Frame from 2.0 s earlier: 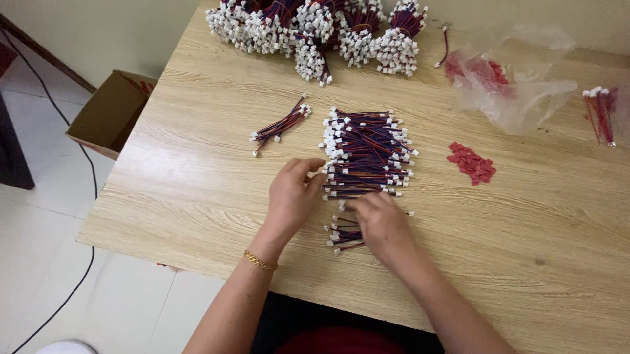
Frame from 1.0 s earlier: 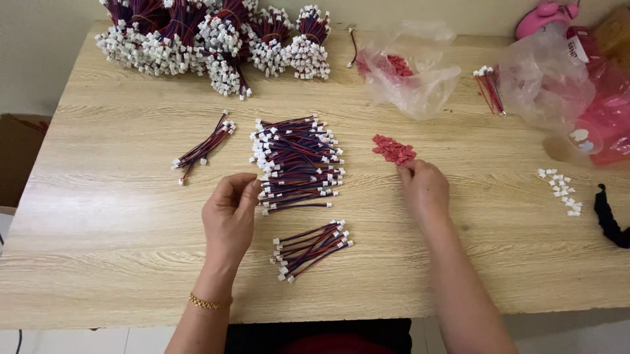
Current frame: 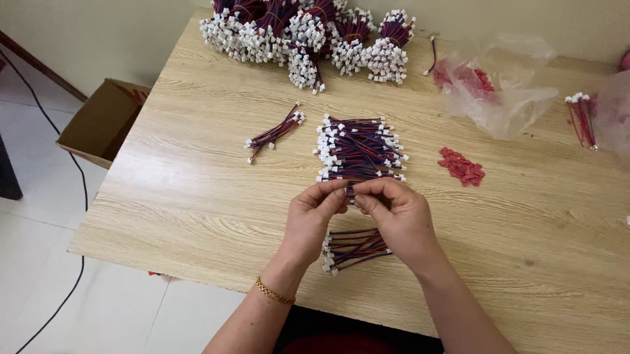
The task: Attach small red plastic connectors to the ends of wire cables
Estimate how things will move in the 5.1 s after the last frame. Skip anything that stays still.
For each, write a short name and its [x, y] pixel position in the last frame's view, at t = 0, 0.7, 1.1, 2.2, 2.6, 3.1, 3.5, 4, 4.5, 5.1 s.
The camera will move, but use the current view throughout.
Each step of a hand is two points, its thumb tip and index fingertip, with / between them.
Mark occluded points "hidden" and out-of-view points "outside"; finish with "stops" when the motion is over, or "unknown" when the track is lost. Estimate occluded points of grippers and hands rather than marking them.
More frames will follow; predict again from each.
red and blue cable with white plugs: [376, 192] [373, 199] [374, 201] [369, 222] hidden hidden hidden hidden hidden hidden
red and blue cable with white plugs: hidden hidden hidden hidden hidden [370, 173] [363, 187] [371, 195] [373, 203] [378, 211]
left hand: [341, 191]/[344, 181] [341, 197]/[338, 180] [341, 196]/[339, 180] [324, 174]/[323, 163] [337, 175]/[337, 166] [339, 172]/[338, 167] [331, 189]/[329, 176] [340, 192]/[342, 183] [345, 198]/[339, 180] [347, 202]/[342, 182]
right hand: [357, 196]/[356, 188] [347, 198]/[346, 191] [346, 197]/[341, 190] [348, 228]/[341, 223] [443, 198]/[437, 188] [461, 190]/[471, 185] [467, 187]/[474, 186] [368, 202]/[367, 192] [350, 202]/[351, 196] [351, 205]/[353, 197]

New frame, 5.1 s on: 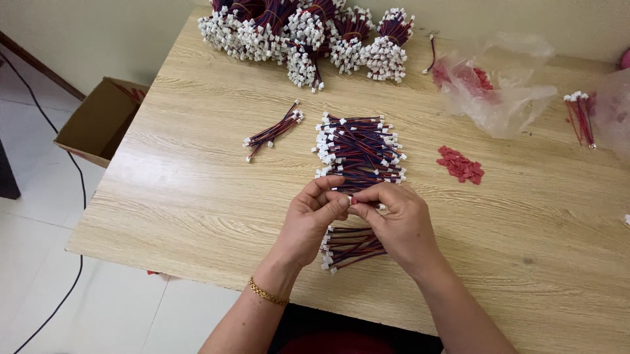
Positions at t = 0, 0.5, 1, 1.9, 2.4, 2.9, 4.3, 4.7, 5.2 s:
red and blue cable with white plugs: hidden hidden hidden hidden hidden [356, 151] [350, 195] [339, 218] [329, 216]
left hand: [346, 200]/[341, 180] [343, 199]/[341, 181] [346, 202]/[344, 182] [332, 194]/[335, 182] [333, 139]/[335, 138] [323, 147]/[323, 140] [320, 186]/[316, 177] [318, 191]/[318, 183] [297, 210]/[301, 195]
right hand: [350, 203]/[352, 195] [355, 200]/[350, 192] [355, 204]/[352, 196] [348, 217]/[343, 212] [452, 207]/[448, 198] [464, 186]/[470, 181] [476, 195]/[477, 188] [473, 194]/[477, 191] [482, 198]/[487, 194]

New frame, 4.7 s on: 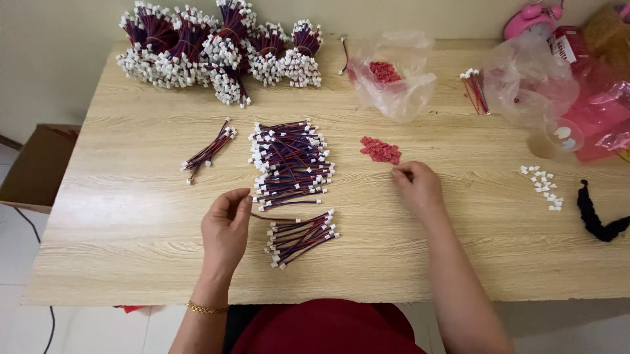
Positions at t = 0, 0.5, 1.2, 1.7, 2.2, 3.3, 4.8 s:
red and blue cable with white plugs: [273, 218] [270, 218] [284, 195] [300, 190] [304, 193] [300, 202] [304, 208]
left hand: [248, 198]/[248, 191] [239, 218]/[240, 204] [246, 205]/[247, 197] [268, 188]/[271, 184] [268, 192]/[269, 182] [259, 197]/[261, 185] [261, 199]/[262, 184]
right hand: [392, 173]/[395, 170] [401, 175]/[404, 171] [406, 179]/[405, 174] [306, 200]/[302, 185] [272, 189]/[268, 184] [262, 198]/[257, 185] [267, 204]/[263, 192]

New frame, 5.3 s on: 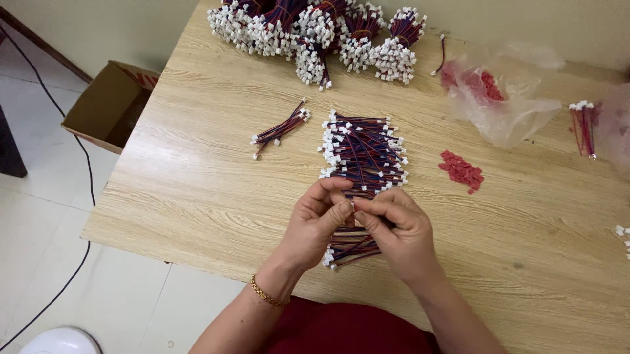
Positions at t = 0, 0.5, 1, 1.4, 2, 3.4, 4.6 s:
red and blue cable with white plugs: [381, 218] [384, 211] [378, 213] [375, 213] [380, 232] [360, 216] [360, 216]
red and blue cable with white plugs: hidden hidden hidden hidden hidden [367, 133] [399, 165]
small red plastic connector: hidden hidden hidden hidden hidden [477, 190] [366, 159]
left hand: [349, 203]/[348, 185] [348, 195]/[349, 178] [342, 199]/[340, 181] [345, 202]/[344, 182] [350, 231]/[357, 210] [343, 127]/[344, 127] [353, 150]/[357, 149]
right hand: [357, 212]/[356, 200] [363, 200]/[360, 190] [354, 204]/[352, 192] [354, 209]/[348, 196] [351, 233]/[352, 226] [476, 196]/[479, 190] [366, 164]/[368, 154]

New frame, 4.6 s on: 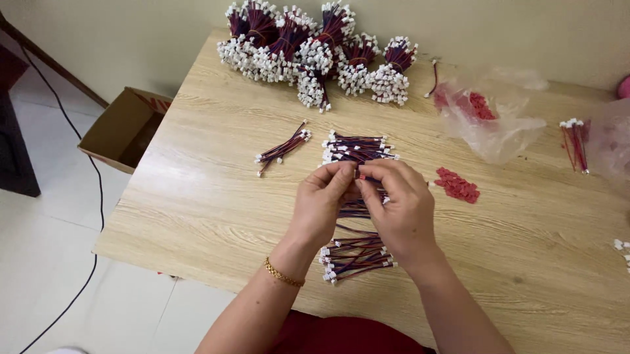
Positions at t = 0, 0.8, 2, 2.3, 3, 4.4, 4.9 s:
small bunch of red and blue cables: [356, 256] [356, 256] [352, 254] [347, 250] [305, 246] [256, 156] [245, 165]
red and blue cable with white plugs: [392, 179] [385, 197] [353, 227] [350, 233] hidden hidden hidden
left hand: [349, 167]/[354, 165] [348, 180]/[350, 167] [326, 238]/[327, 232] [341, 251]/[320, 219] [287, 248]/[295, 237] [266, 169]/[261, 149] [322, 214]/[323, 203]
right hand: [361, 178]/[361, 169] [358, 189]/[361, 179] [357, 279]/[358, 234] [359, 263]/[355, 241] [343, 262]/[342, 240] [467, 205]/[463, 194] [460, 218]/[460, 209]

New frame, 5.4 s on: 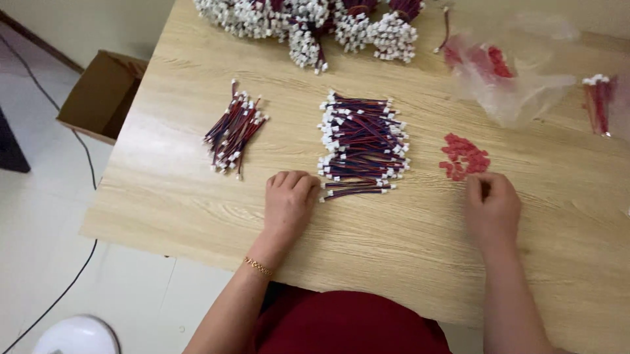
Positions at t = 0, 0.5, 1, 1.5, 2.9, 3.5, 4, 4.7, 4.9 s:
red and blue cable with white plugs: [354, 181] [346, 181] [357, 177] [360, 186] [385, 213] [363, 227] stops
red and blue cable with white plugs: hidden hidden hidden hidden hidden [343, 175] [340, 175] [361, 199] [362, 201]
small red plastic connector: hidden [412, 194] [341, 189] [348, 188] [356, 210] hidden hidden hidden hidden
left hand: [320, 185]/[317, 185] [310, 187]/[313, 183] [323, 177]/[326, 171] [326, 179]/[327, 173] [352, 209]/[348, 188] [312, 195]/[315, 182] [315, 176]/[310, 171] [331, 203]/[326, 192] [330, 202]/[327, 192]
right hand: [473, 181]/[471, 180] [413, 201]/[415, 187] [344, 197]/[341, 186] [348, 191]/[349, 180] [360, 216]/[357, 208] [346, 228]/[341, 225] [462, 197]/[463, 189] [473, 185]/[473, 186] [457, 188]/[462, 183]

